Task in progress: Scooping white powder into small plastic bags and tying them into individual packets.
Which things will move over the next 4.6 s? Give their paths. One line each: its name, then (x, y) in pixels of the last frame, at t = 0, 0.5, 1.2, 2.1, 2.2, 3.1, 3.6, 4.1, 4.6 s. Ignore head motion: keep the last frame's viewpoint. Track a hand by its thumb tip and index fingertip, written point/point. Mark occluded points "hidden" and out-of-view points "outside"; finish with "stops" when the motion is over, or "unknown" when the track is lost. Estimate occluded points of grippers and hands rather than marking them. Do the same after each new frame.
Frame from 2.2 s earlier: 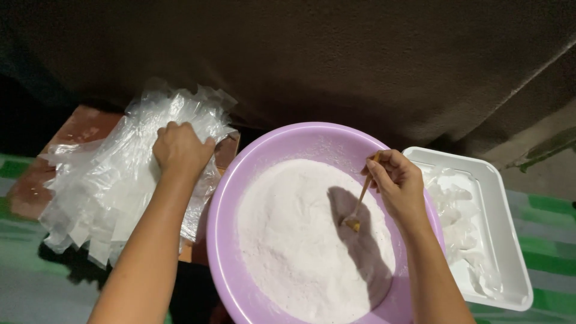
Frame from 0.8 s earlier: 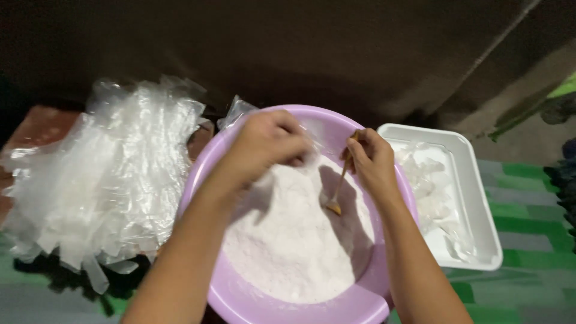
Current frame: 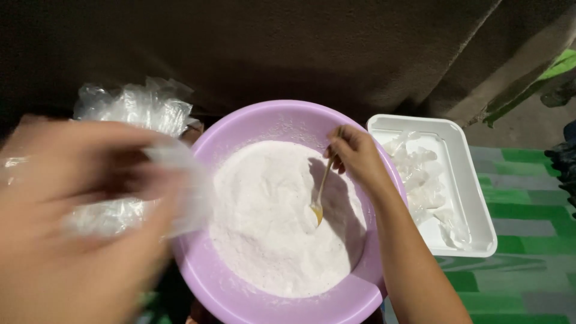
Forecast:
long gold spoon: (324, 182) (312, 182) (312, 182) (312, 182) (312, 182) (334, 165) (410, 117) (391, 93) (385, 76)
small clear plastic bag: (184, 184) (285, 181) (287, 172) (311, 141) (309, 135) (276, 145) (282, 150) (294, 146) (291, 137)
left hand: (234, 154)/(234, 124) (304, 151)/(296, 124) (311, 161)/(291, 106) (309, 154)/(300, 140) (308, 147)/(295, 132) (296, 159)/(297, 142) (295, 163)/(307, 141) (316, 160)/(309, 146) (315, 145)/(314, 129)
right hand: (334, 142)/(327, 143) (319, 134)/(311, 144) (327, 136)/(327, 140) (334, 129)/(331, 142) (345, 120)/(337, 129) (353, 136)/(345, 144) (474, 81)/(458, 87) (455, 46)/(443, 56) (447, 36)/(423, 48)

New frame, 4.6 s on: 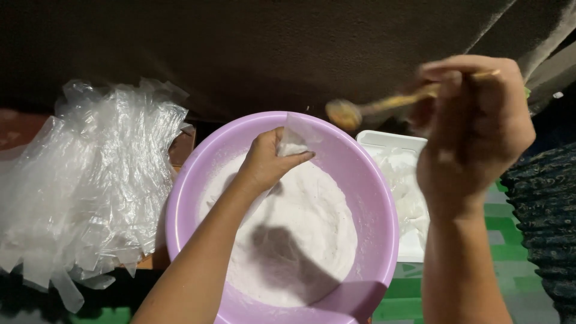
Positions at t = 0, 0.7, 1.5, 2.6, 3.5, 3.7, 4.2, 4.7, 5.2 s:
long gold spoon: (405, 100) (340, 183) stops
small clear plastic bag: (290, 147) (296, 149) (354, 120) (353, 172) (310, 185) (293, 153) (294, 131) (301, 131) (289, 149)
left hand: (313, 155)/(312, 140) (324, 171)/(318, 147) (325, 175)/(324, 169) (300, 167)/(303, 176) (312, 161)/(310, 155) (306, 155)/(300, 153) (291, 136)/(292, 131) (294, 141)/(296, 136) (290, 131)/(296, 137)
right hand: (460, 70)/(435, 78) (325, 136)/(327, 137) (399, 82)/(398, 87) (314, 164)/(300, 133) (298, 168)/(299, 171) (318, 135)/(314, 128) (318, 133)/(332, 105) (300, 148)/(302, 147) (293, 147)/(292, 134)

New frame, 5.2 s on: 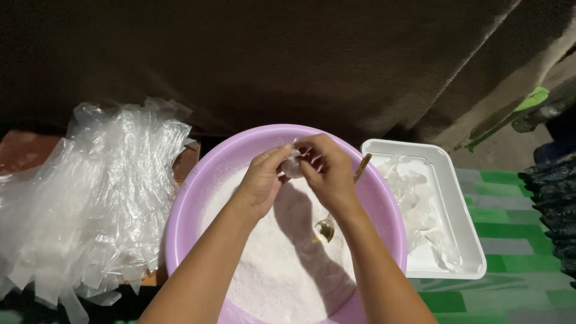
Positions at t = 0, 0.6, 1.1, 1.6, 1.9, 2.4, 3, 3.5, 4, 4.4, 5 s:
long gold spoon: (345, 196) (345, 196) (345, 196) (345, 196) (345, 196) (327, 197) (323, 184) (400, 157) (399, 158) (390, 157) (320, 180)
small clear plastic bag: (292, 162) (291, 160) (445, 139) hidden hidden hidden hidden hidden hidden hidden hidden
small clear plastic bag: hidden hidden hidden hidden hidden (83, 157) (133, 119) (232, 172) (287, 197) (285, 197) (281, 196)
left hand: (293, 144)/(299, 149) (288, 154)/(287, 143) (291, 198)/(304, 171) (293, 201)/(292, 172) (301, 189)/(297, 158) (84, 141)/(73, 143) (143, 124)/(135, 112) (267, 195)/(284, 186) (284, 188)/(290, 189) (284, 184)/(289, 187) (294, 197)/(308, 183)
right hand: (296, 160)/(294, 147) (322, 148)/(322, 146) (469, 132)/(471, 133) (360, 153)/(365, 152) (362, 156)/(373, 146) (340, 162)/(329, 172) (341, 149)/(334, 156) (450, 138)/(436, 134) (459, 132)/(443, 132) (448, 132)/(433, 131) (343, 167)/(317, 172)

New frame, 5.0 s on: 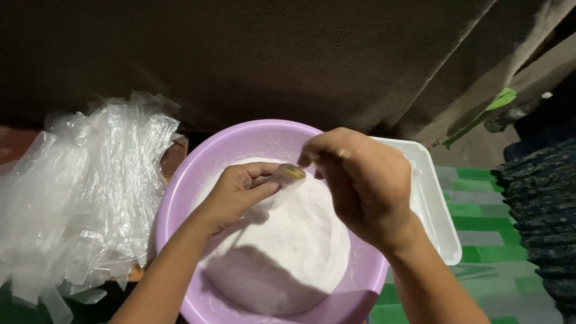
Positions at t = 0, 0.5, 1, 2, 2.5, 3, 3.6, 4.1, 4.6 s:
long gold spoon: (311, 165) (340, 174) (320, 188) stops
small clear plastic bag: (270, 187) (283, 169) (311, 135) (298, 172) (314, 186) (295, 163) (285, 136) (290, 142) (286, 154)
left hand: (283, 189)/(297, 175) (291, 156)/(290, 151) (324, 184)/(324, 157) (276, 180)/(269, 174) (325, 187)/(324, 177) (299, 155)/(301, 146) (279, 138)/(281, 131) (283, 145)/(284, 142) (290, 143)/(293, 150)
right hand: (332, 152)/(307, 159) (354, 150)/(343, 159) (312, 113)/(310, 120) (318, 186)/(312, 176) (298, 180)/(294, 179) (324, 139)/(309, 148) (282, 165)/(285, 165) (282, 158)/(285, 157) (291, 151)/(292, 150)

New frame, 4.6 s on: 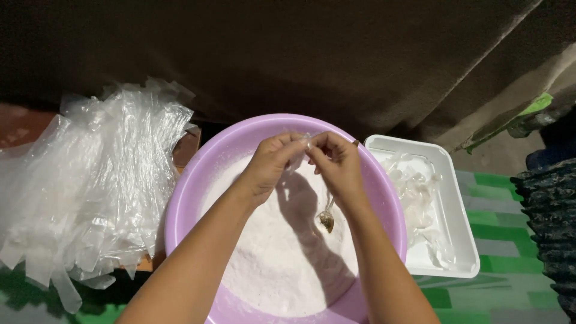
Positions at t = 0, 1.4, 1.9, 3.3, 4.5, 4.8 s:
long gold spoon: (333, 200) (333, 200) (340, 182) (333, 188) (374, 142) (325, 150)
small clear plastic bag: (301, 151) (408, 132) hidden hidden hidden hidden
small clear plastic bag: hidden hidden hidden (53, 120) (251, 180) (256, 172)
left hand: (307, 140)/(309, 147) (304, 180)/(305, 147) (306, 188)/(308, 163) (63, 94)/(55, 86) (283, 151)/(290, 152) (268, 140)/(278, 143)
right hand: (307, 148)/(307, 147) (428, 132)/(432, 131) (354, 145)/(360, 144) (338, 153)/(333, 165) (424, 114)/(416, 115) (351, 119)/(339, 125)

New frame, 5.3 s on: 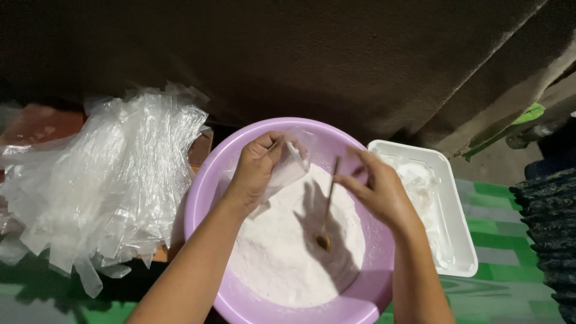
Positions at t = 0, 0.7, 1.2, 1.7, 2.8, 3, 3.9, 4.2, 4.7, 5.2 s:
small clear plastic bag: (279, 167) (314, 140) (327, 117) (320, 171) (318, 152) (310, 133) (313, 153) (307, 161) (315, 158) (429, 182)
left hand: (288, 135)/(297, 141) (275, 134)/(311, 138) (303, 165)/(299, 175) (307, 179)/(306, 187) (324, 149)/(322, 143) (301, 141)/(301, 136) (314, 140)/(319, 151) (307, 139)/(317, 150) (308, 148)/(306, 142) (303, 184)/(321, 162)
right hand: (336, 174)/(351, 149) (342, 125)/(348, 129) (338, 170)/(317, 143) (340, 176)/(331, 175) (350, 135)/(353, 123) (313, 151)/(322, 133) (312, 154)/(323, 147) (314, 157)/(314, 149) (340, 149)/(340, 146) (455, 189)/(445, 169)

